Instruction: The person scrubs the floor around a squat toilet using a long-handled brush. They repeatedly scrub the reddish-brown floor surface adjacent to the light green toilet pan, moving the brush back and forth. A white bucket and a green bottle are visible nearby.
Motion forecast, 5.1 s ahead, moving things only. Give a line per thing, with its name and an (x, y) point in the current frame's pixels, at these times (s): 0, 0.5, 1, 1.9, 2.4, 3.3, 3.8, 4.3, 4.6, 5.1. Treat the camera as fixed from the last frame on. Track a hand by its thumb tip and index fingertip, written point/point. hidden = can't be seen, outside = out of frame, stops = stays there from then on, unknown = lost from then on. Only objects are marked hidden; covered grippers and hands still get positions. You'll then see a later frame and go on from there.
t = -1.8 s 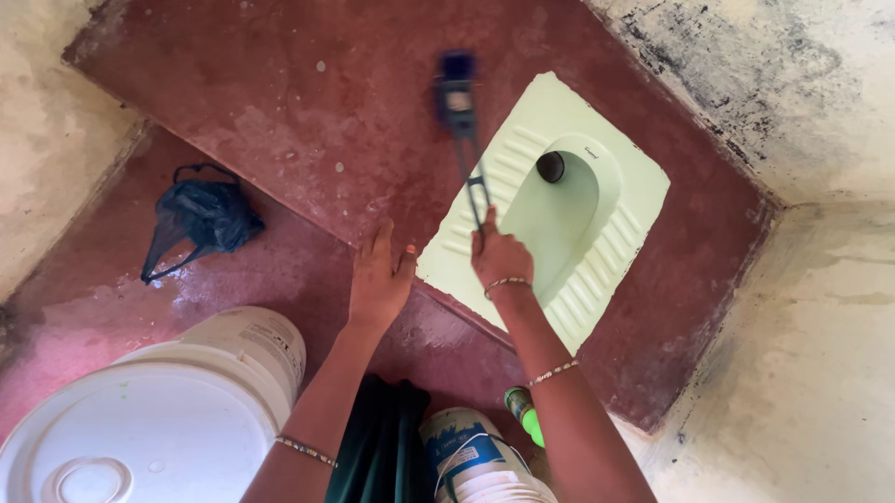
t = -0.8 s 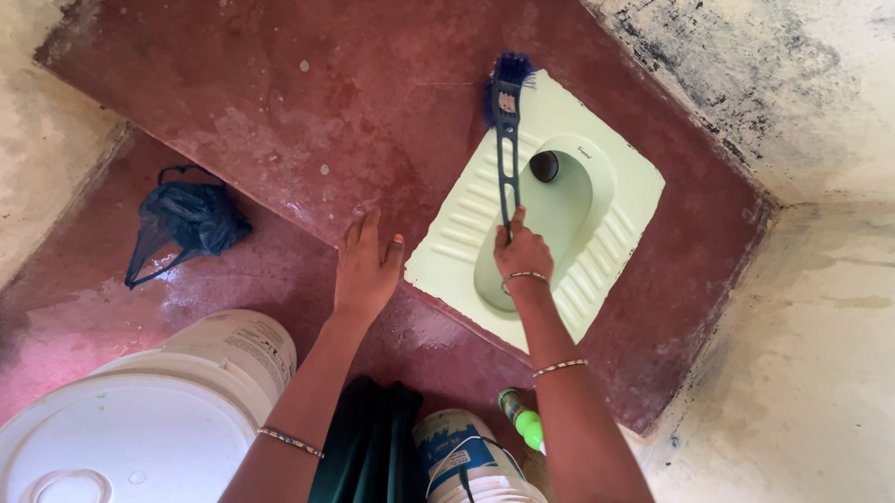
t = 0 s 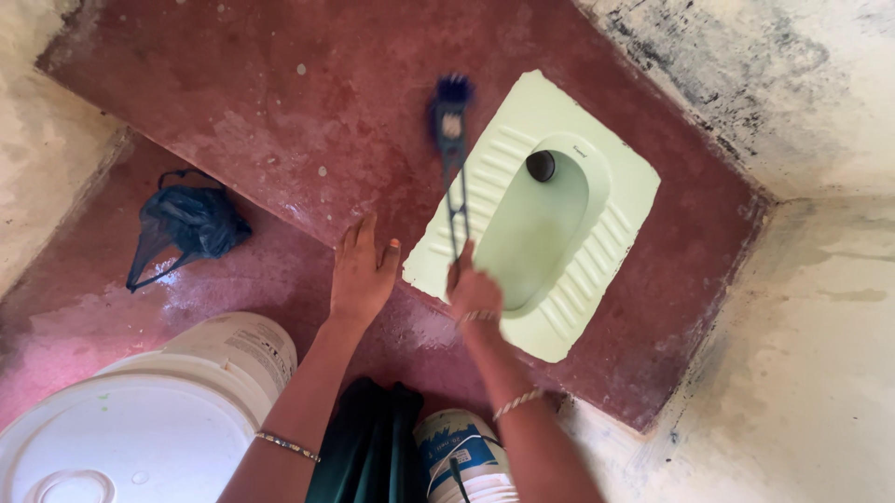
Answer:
long-handled blue toilet brush: (454, 170) (480, 171) (496, 172) (450, 216) (455, 189) (440, 287) (442, 263) (450, 274) (448, 289) (477, 315)
left hand: (395, 244)/(370, 212) (382, 257)/(378, 221) (398, 240)/(382, 226) (393, 266)/(379, 239) (392, 275)/(378, 247) (394, 290)/(382, 263) (427, 317)/(415, 289) (442, 324)/(431, 295) (446, 330)/(436, 301) (439, 338)/(428, 311)
right hand: (452, 266)/(473, 241) (466, 262)/(488, 239) (484, 256)/(505, 233) (444, 313)/(467, 285) (443, 287)/(468, 262) (456, 394)/(473, 361) (450, 373)/(469, 339) (469, 384)/(484, 350) (473, 401)/(487, 364) (509, 419)/(524, 385)

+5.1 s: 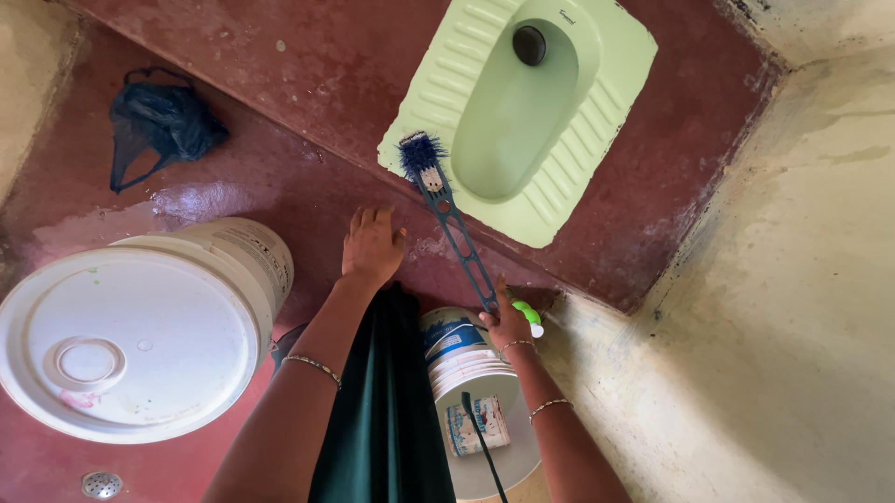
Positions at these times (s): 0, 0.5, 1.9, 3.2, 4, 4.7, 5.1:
long-handled blue toilet brush: (449, 215) (435, 178) (436, 206) (424, 132) (443, 100) (417, 73) (405, 78)
left hand: (402, 233)/(389, 206) (396, 233)/(382, 205) (394, 223)/(379, 194) (391, 219)/(378, 192) (389, 180)/(372, 148) (400, 143)/(399, 145) (396, 174)/(377, 145)
right hand: (482, 314)/(497, 283) (483, 271)/(489, 247) (486, 275)/(486, 296) (452, 214)/(445, 243) (442, 222)/(463, 174) (405, 153)/(424, 135) (429, 133)/(418, 144)

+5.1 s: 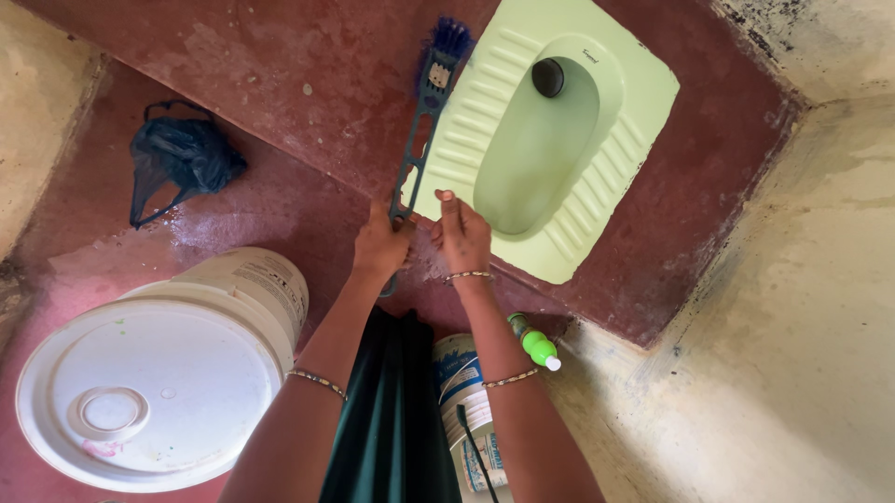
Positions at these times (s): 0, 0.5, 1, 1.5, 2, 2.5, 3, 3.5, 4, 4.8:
long-handled blue toilet brush: (421, 133) (418, 158) (446, 149) (388, 183) (412, 122) (394, 197) (438, 153) (445, 133) (442, 157) (443, 160)
left hand: (409, 226)/(391, 195) (390, 245)/(374, 200) (409, 223)/(401, 177) (362, 277)/(344, 234) (389, 197)/(371, 157) (385, 276)/(373, 254) (409, 218)/(409, 227) (380, 225)/(368, 211) (387, 209)/(369, 188) (389, 218)/(371, 187)
right hand: (445, 191)/(432, 196) (448, 227)/(437, 243) (456, 234)/(450, 234) (456, 231)/(455, 228) (460, 230)/(457, 228) (427, 248)/(419, 258) (420, 250)/(451, 217) (439, 249)/(458, 206) (428, 280)/(451, 237) (429, 289)/(453, 244)

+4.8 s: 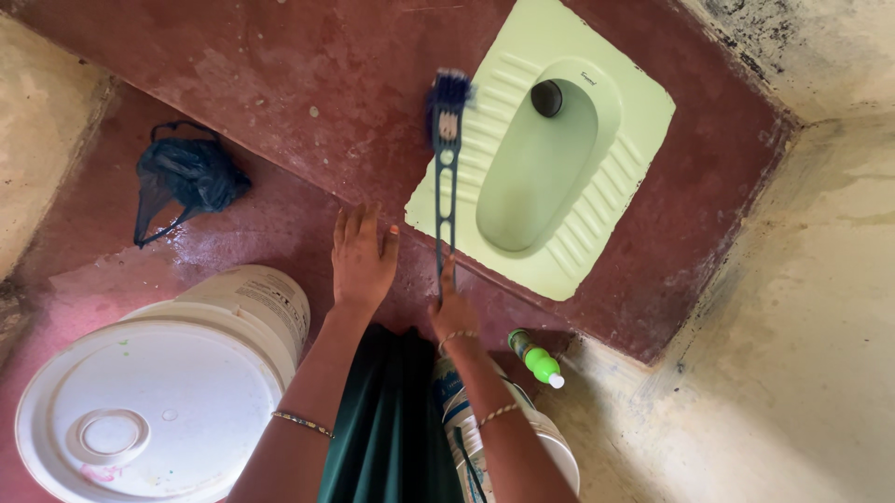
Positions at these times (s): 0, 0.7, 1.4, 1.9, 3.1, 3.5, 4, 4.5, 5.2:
long-handled blue toilet brush: (446, 173) (462, 130) (456, 104) (441, 126) (426, 138) (437, 190) (460, 147) (440, 157) (404, 181)
left hand: (394, 232)/(376, 202) (392, 229)/(375, 198) (390, 231)/(370, 200) (400, 223)/(383, 189) (391, 232)/(375, 201) (392, 235)/(375, 204) (391, 236)/(375, 206) (390, 237)/(374, 206) (360, 230)/(341, 199)
right hand: (434, 301)/(457, 255) (447, 261)/(471, 214) (444, 234)/(470, 183) (441, 258)/(462, 211) (433, 268)/(451, 218) (430, 321)/(454, 275) (449, 272)/(472, 222) (436, 286)/(457, 240) (431, 314)/(440, 262)

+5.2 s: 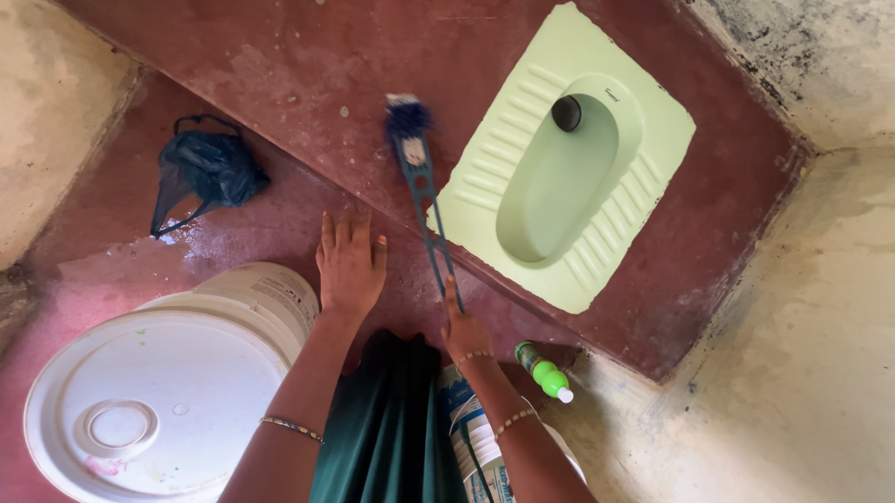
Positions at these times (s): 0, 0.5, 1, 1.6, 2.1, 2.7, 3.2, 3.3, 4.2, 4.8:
long-handled blue toilet brush: (424, 193) (412, 198) (394, 179) (379, 136) (449, 138) (449, 85) (474, 69) (508, 67) (505, 68) (470, 125)
left hand: (382, 240)/(365, 209) (360, 233)/(342, 202) (357, 233)/(340, 203) (362, 236)/(346, 203) (374, 229)/(357, 196) (376, 222)/(357, 192) (385, 206)/(368, 170) (384, 206)/(369, 172) (407, 214)/(395, 183) (410, 220)/(400, 185)
right hand: (442, 326)/(455, 275) (447, 324)/(452, 275) (438, 308)/(442, 261) (434, 269)/(428, 221) (452, 277)/(468, 228) (460, 224)/(470, 168) (491, 204)/(500, 149) (503, 198)/(520, 144) (477, 194)/(505, 146) (435, 254)/(468, 213)

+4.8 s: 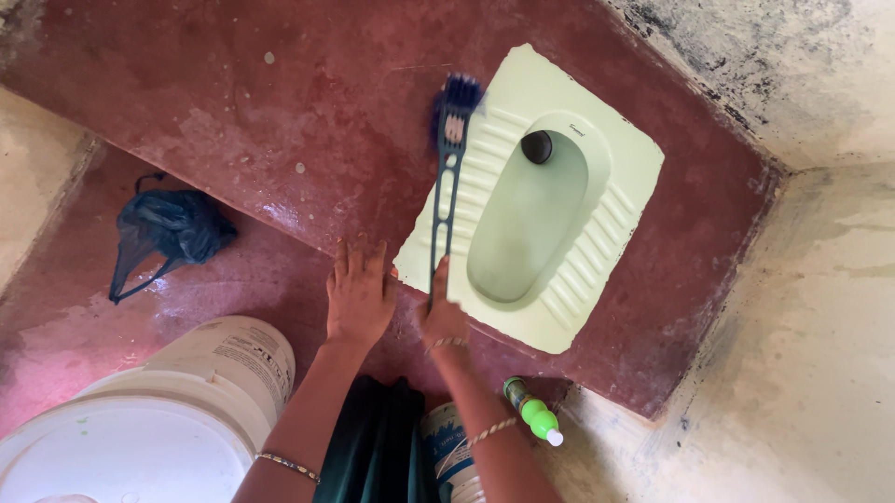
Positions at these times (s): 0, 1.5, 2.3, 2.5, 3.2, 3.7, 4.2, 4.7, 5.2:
long-handled blue toilet brush: (447, 173) (418, 241) (416, 253) (419, 210) (420, 202) (427, 241) (423, 278) (430, 270) (434, 257)
left hand: (392, 275)/(380, 240) (385, 292)/(371, 263) (388, 297)/(374, 268) (390, 300)/(377, 269) (388, 306)/(377, 275) (383, 311)/(371, 282) (388, 314)/(378, 283) (394, 314)/(386, 280) (393, 296)/(388, 262)
right hand: (421, 302)/(451, 259) (400, 373)/(424, 323) (400, 388)/(424, 339) (403, 347)/(428, 298) (404, 342)/(433, 292) (411, 378)/(438, 327) (410, 420)/(433, 367) (411, 406)/(436, 349) (418, 385)/(441, 330)

